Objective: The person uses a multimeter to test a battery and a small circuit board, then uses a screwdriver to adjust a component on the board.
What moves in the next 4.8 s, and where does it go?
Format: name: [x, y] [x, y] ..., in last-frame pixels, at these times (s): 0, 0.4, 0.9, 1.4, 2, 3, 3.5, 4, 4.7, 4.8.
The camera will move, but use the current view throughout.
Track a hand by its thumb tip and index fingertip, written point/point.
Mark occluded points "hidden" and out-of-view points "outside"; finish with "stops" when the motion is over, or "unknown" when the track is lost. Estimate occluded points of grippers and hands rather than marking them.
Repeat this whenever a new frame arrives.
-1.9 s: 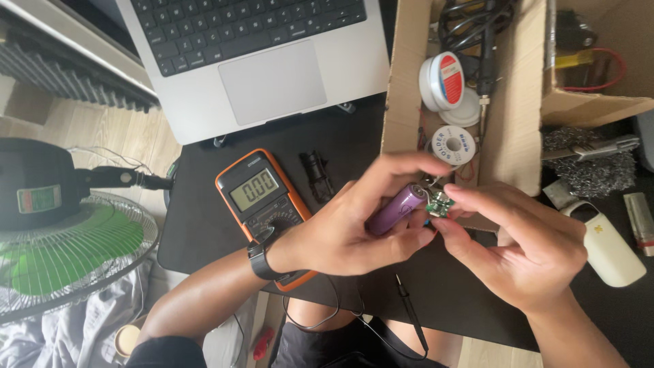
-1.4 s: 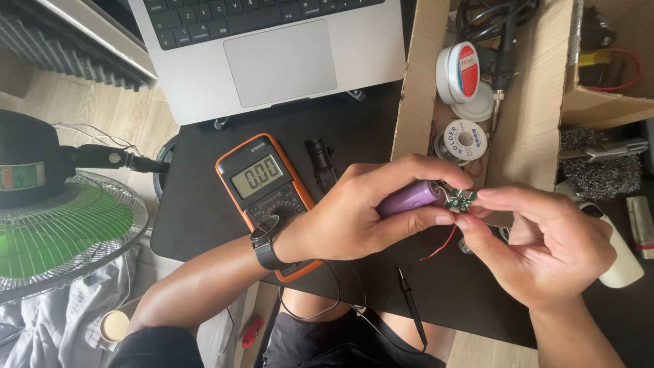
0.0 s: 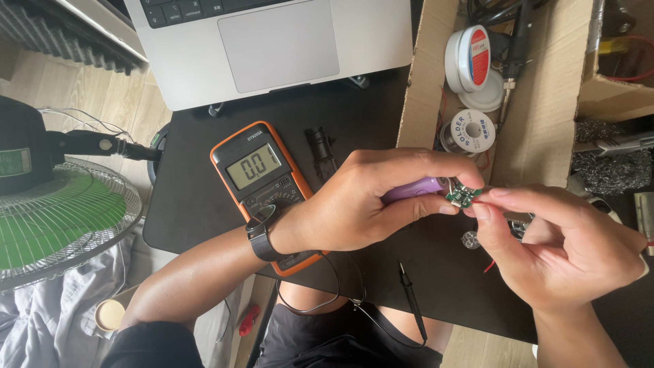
purple cylindrical battery: [413, 189] [415, 185] [410, 182] [405, 180] [406, 175] [404, 171] stops
small green circuit board with red wire: [463, 195] [466, 187] [461, 186] [459, 186] [457, 179] [456, 171] [459, 170] [458, 168] stops
silver folding pocket knife: [621, 146] [621, 146] [621, 146] [621, 146] [633, 154] outside outside [626, 283] outside outside
left hand: [443, 208]/[463, 182] [451, 205]/[466, 170] [448, 200]/[470, 167] [446, 198]/[472, 165] [444, 195]/[465, 162] [442, 187]/[465, 152] [443, 186]/[465, 149] [444, 184]/[464, 147] [444, 182]/[461, 145] [445, 181]/[458, 146]
right hand: [486, 195]/[505, 181] [507, 209]/[525, 190] [571, 290]/[586, 274] [481, 267]/[480, 232] [628, 194]/[639, 173] outside outside outside [653, 271]/[649, 221] [608, 278]/[624, 216]

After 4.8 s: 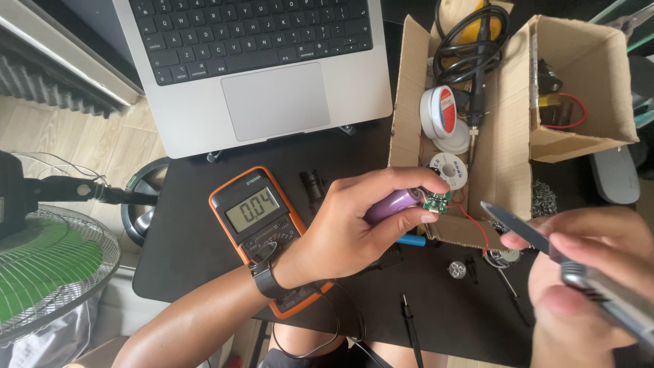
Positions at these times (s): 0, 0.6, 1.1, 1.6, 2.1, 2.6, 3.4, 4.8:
small green circuit board with red wire: [437, 201] [428, 192] [429, 193] [430, 194] [431, 195] [432, 196] [433, 198] [436, 214]
silver folding pocket knife: [608, 296] [498, 301] [482, 299] [482, 299] [479, 298] [501, 302] [508, 304] [577, 209]
left hand: [427, 216]/[435, 187] [419, 209]/[428, 180] [421, 209]/[431, 182] [421, 209]/[430, 182] [421, 211]/[430, 182] [420, 213]/[429, 183] [419, 213]/[430, 183] [416, 230]/[445, 207]
right hand: [563, 293]/[567, 240] [455, 282]/[472, 249] [448, 278]/[461, 242] [451, 285]/[459, 246] [449, 283]/[460, 245] [484, 292]/[485, 250] [485, 289]/[489, 253] [599, 227]/[584, 226]

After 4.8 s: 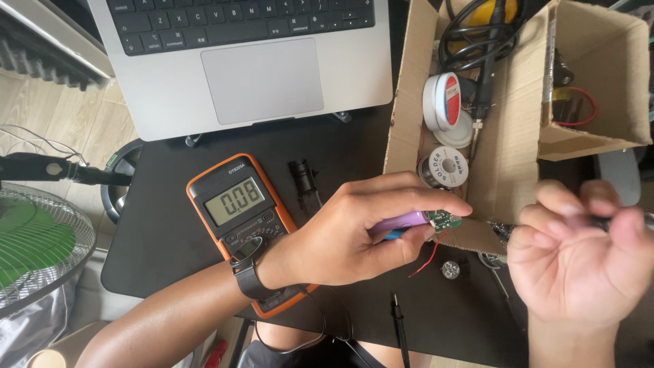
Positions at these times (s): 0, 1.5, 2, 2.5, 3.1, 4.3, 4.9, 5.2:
purple cylindrical battery: [399, 221] [407, 233] [409, 236] [407, 236] [406, 237] [398, 227] [401, 226] [403, 224]
small green circuit board with red wire: [443, 220] [445, 234] [445, 237] [444, 237] [443, 238] [450, 238] stops
silver folding pocket knife: [603, 223] [591, 308] [586, 313] [583, 315] [579, 322] [591, 326] [594, 336] [588, 333]
left hand: [420, 236]/[455, 213] [421, 255]/[456, 224] [420, 258]/[457, 227] [417, 256]/[457, 229] [416, 255]/[455, 230] [434, 252]/[463, 222] [435, 255]/[460, 225] [437, 255]/[455, 229]
right hand: [615, 239]/[598, 236] [484, 266]/[495, 248] [473, 264]/[490, 249] [472, 262]/[485, 248] [465, 267]/[478, 250] [494, 263]/[501, 252] [497, 282]/[501, 266] [493, 280]/[496, 267]

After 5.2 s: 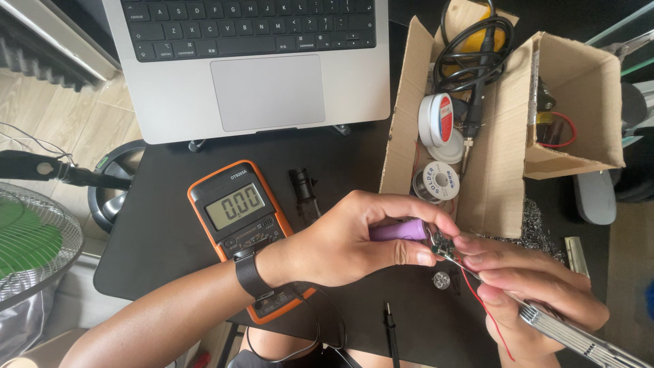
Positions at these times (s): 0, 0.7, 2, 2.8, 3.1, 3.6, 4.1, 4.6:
purple cylindrical battery: [399, 231] [396, 230] [392, 231] [389, 222] [410, 206] [402, 220] [415, 248] [424, 240]
small green circuit board with red wire: [442, 244] [443, 242] [439, 237] [438, 224] [441, 205] [445, 202] [449, 223] [457, 221]
silver folding pocket knife: [570, 335] [568, 334] [569, 120] [581, 122] stops
left hand: [431, 261]/[448, 237] [430, 263]/[446, 231] [426, 255]/[446, 224] [419, 240]/[421, 190] [397, 208]/[420, 178] [400, 198]/[427, 177] [420, 233]/[431, 220] [419, 246]/[450, 215]
right hand: [483, 286]/[485, 274] [489, 282]/[501, 269] [617, 142]/[623, 137] [456, 246]/[456, 202] [463, 242]/[468, 212] [453, 282]/[450, 257] [497, 244]/[522, 232] [426, 281]/[437, 273]

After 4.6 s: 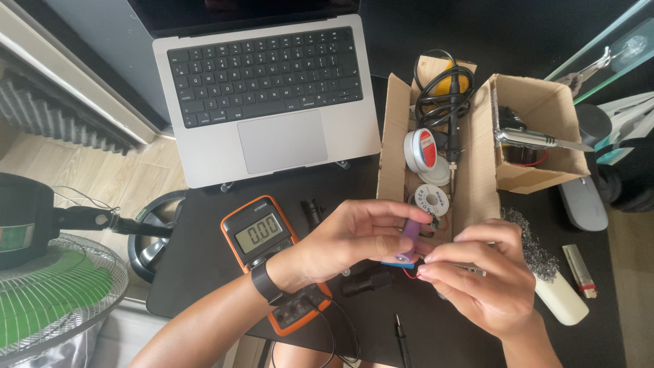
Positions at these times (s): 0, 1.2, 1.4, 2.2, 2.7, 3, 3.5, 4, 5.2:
purple cylindrical battery: [409, 238] [412, 245] [414, 250] [434, 265] [437, 262] [437, 261] [436, 261] [438, 259] [433, 257]
small green circuit board with red wire: [433, 221] [439, 223] [443, 226] [456, 242] stops
left hand: [403, 242]/[428, 217] [400, 267]/[435, 221] [399, 276]/[438, 226] [404, 292]/[451, 278] [405, 293]/[453, 278] [404, 298]/[451, 277] [408, 300]/[453, 274] [408, 298]/[460, 272] [401, 303]/[453, 266]
right hand: [417, 277]/[422, 265] [420, 271]/[426, 259] [434, 272]/[443, 259] [457, 263]/[456, 211] [454, 264]/[455, 227] [451, 259]/[458, 222] [450, 259]/[461, 226] [450, 259]/[465, 225] [449, 250]/[464, 226]

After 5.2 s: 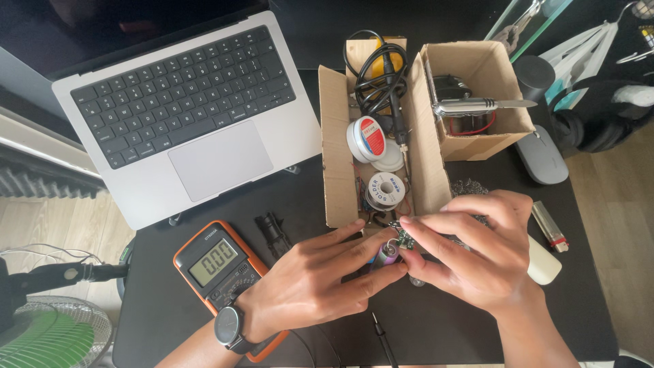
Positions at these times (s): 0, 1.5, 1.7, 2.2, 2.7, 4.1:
small green circuit board with red wire: [406, 240] [406, 245] [406, 248] [402, 241] [404, 243] [422, 234]
left hand: [363, 310]/[401, 265] [367, 305]/[401, 275] [368, 304]/[402, 276] [367, 305]/[399, 276] [374, 286]/[405, 268] [377, 288]/[402, 267]
right hand: [402, 246]/[406, 222] [398, 255]/[405, 223] [399, 258]/[405, 222] [403, 247]/[410, 219] [402, 252]/[411, 223] [426, 244]/[422, 216]

